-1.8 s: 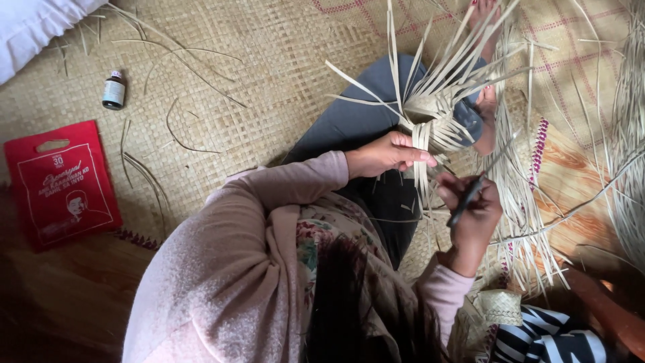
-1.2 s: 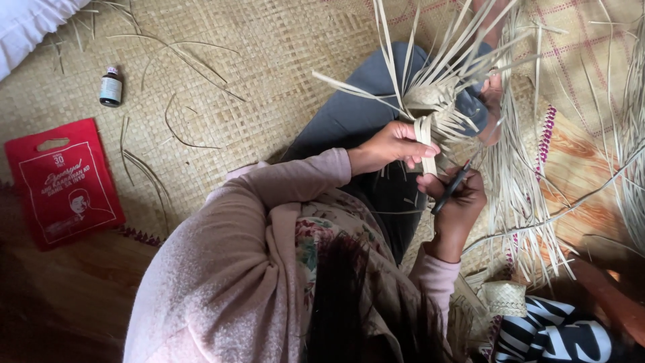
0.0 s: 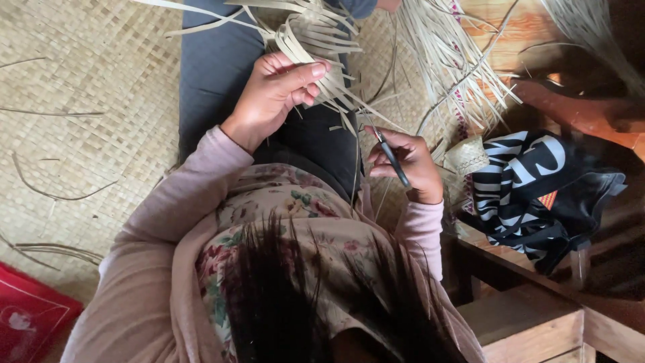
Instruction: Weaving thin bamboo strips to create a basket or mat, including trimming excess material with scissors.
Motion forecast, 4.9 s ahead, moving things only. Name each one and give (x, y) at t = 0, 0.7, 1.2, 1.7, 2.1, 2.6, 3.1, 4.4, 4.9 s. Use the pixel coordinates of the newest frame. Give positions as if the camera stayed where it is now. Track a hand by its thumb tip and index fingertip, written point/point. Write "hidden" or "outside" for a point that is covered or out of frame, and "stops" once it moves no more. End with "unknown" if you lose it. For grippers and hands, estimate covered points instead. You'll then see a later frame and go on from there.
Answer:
partly woven bamboo basket: (307, 25) (308, 27) (308, 29) (303, 31) (300, 33) (300, 38) stops
left hand: (319, 73)/(326, 69) (335, 87)/(343, 84) (336, 91)/(343, 87) (342, 88)/(340, 88) (341, 87)/(339, 85) (350, 96)/(346, 99) (354, 96)/(349, 96) (345, 92)/(354, 84) (344, 91)/(353, 84)

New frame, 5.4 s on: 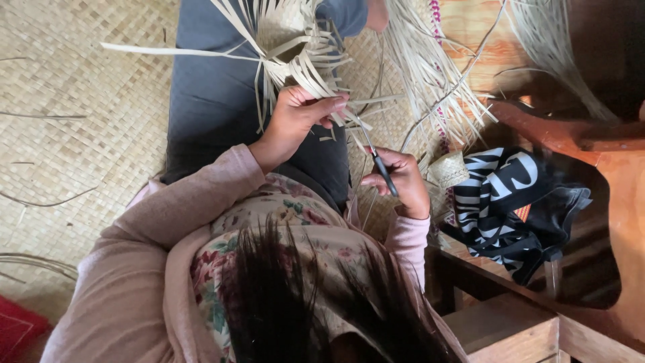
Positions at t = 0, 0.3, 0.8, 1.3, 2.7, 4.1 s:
partly woven bamboo basket: (292, 42) (298, 42) (293, 43) (294, 43) (287, 46) (279, 46)
black-handled scissors: (377, 159) (378, 161) (372, 164) (380, 164) (368, 159) (362, 155)
left hand: (346, 102)/(344, 97) (349, 105)/(347, 101) (358, 93)/(357, 84) (356, 97)/(354, 87) (354, 90)/(353, 79) (347, 80)/(347, 71)
right hand: (364, 184)/(366, 149) (364, 182)/(367, 152) (357, 195)/(359, 152) (360, 179)/(367, 143) (352, 179)/(355, 147) (344, 174)/(346, 150)

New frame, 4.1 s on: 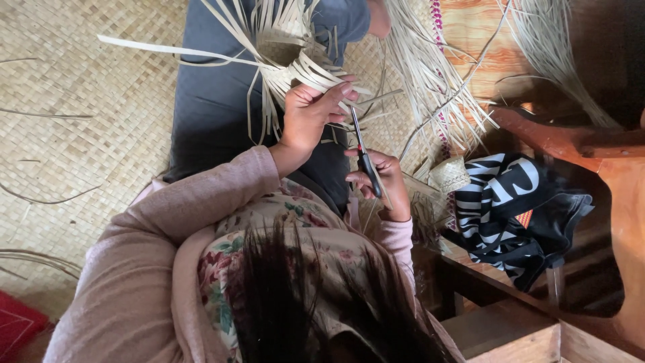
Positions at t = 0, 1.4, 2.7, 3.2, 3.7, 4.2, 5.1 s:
partly woven bamboo basket: (285, 52) (273, 114) (271, 107) (286, 107) (270, 113) (264, 109) (263, 111)
left hand: (351, 86)/(350, 77) (175, 125)/(178, 130) (282, 36)/(261, 16) (259, 97)/(260, 81) (254, 103)/(248, 97) (256, 101)/(237, 103) (163, 54)/(226, 76)
right hand: (347, 178)/(349, 154) (378, 149)/(380, 145) (335, 143)/(326, 142) (337, 136)/(334, 125) (329, 148)/(333, 130) (323, 153)/(324, 153) (325, 159)/(325, 139)

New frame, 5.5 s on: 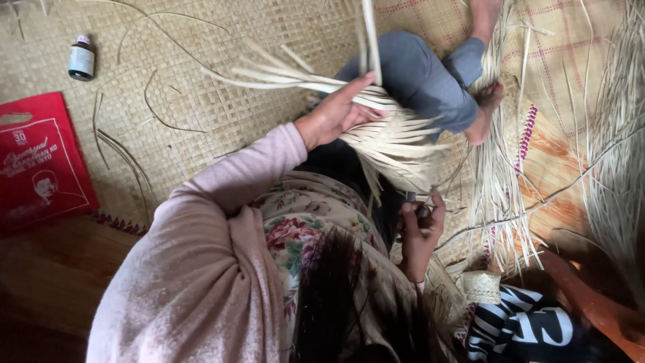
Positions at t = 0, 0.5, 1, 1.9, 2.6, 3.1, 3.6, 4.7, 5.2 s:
partly woven bamboo basket: (391, 139) (396, 150) (396, 141) (395, 138) (401, 140) (397, 147) (404, 146) (412, 140) (421, 142)
thin flat metal weaving tool: (415, 198) (404, 172) (389, 140) (381, 147) (443, 216) hidden hidden (401, 147) (406, 151)
left hand: (366, 67)/(382, 102) (369, 84)/(384, 126) (375, 164)/(371, 136) (378, 140)/(356, 159) (376, 122)/(357, 139) (340, 71)/(381, 109) (369, 126)/(378, 119) (389, 126)/(388, 125) (388, 142)/(398, 136)
right hand: (409, 205)/(429, 191) (442, 196)/(460, 176) (386, 163)/(392, 134) (373, 164)/(388, 137) (461, 192)/(464, 183) (422, 215)/(420, 215) (442, 218)/(435, 213) (397, 175)/(402, 150) (400, 178)/(409, 153)

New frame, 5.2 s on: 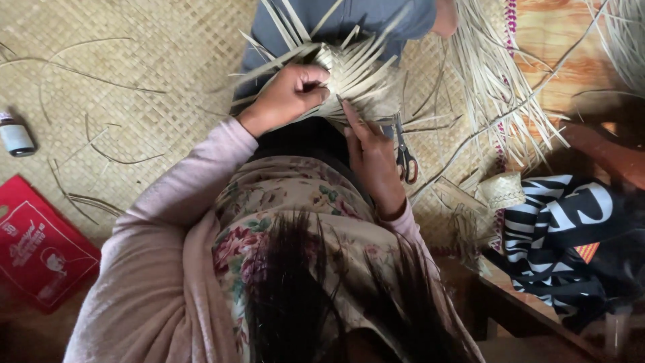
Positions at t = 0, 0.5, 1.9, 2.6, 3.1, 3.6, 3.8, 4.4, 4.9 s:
partly woven bamboo basket: (358, 83) (363, 86) (361, 82) (361, 78) (355, 79) (349, 79) stops
thin flat metal weaving tool: (341, 102) (338, 104) (337, 100) (337, 93) (334, 96) (330, 94) stops
left hand: (324, 97)/(334, 85) (322, 105)/(331, 89) (331, 91)/(332, 88) (329, 88)/(328, 78) (327, 91)/(323, 86) (321, 85)/(322, 85) (320, 86)/(322, 84) (316, 86)/(319, 91) (311, 90)/(311, 95)
right hand: (349, 134)/(344, 104) (349, 137)/(342, 105) (355, 130)/(343, 101) (348, 122)/(340, 97) (338, 120)/(334, 98) (336, 119)/(332, 96) (336, 120)/(331, 95) (341, 117)/(332, 93) (330, 114)/(329, 96)

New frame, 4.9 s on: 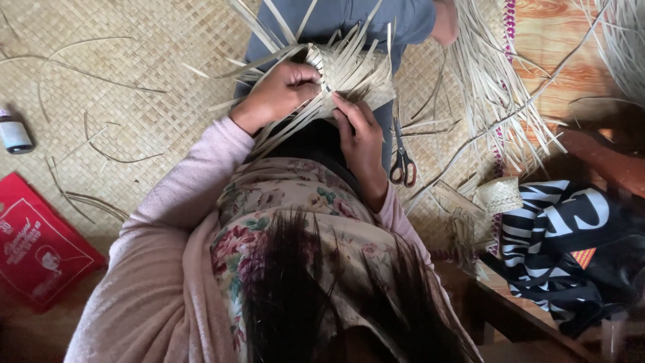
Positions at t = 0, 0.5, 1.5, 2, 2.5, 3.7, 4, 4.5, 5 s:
partly woven bamboo basket: (350, 78) (345, 83) (340, 105) (342, 97) (338, 93) (350, 106) (352, 98) (339, 93) (338, 89)
thin flat metal weaving tool: (332, 93) (323, 99) (339, 137) stops
left hand: (316, 89)/(316, 95) (320, 76)/(313, 87) (313, 116)/(319, 113) (228, 99)/(234, 100) (328, 135)/(338, 140) (332, 99)/(341, 81) (333, 89)/(342, 88) (314, 80)/(313, 87) (317, 90)/(316, 86)
right hand: (335, 113)/(334, 95) (332, 117)/(327, 104) (327, 104)/(325, 99) (329, 76)/(332, 77) (315, 110)/(317, 98) (344, 99)/(352, 87) (440, 72)/(449, 58) (355, 83)/(356, 74) (357, 74)/(363, 65)

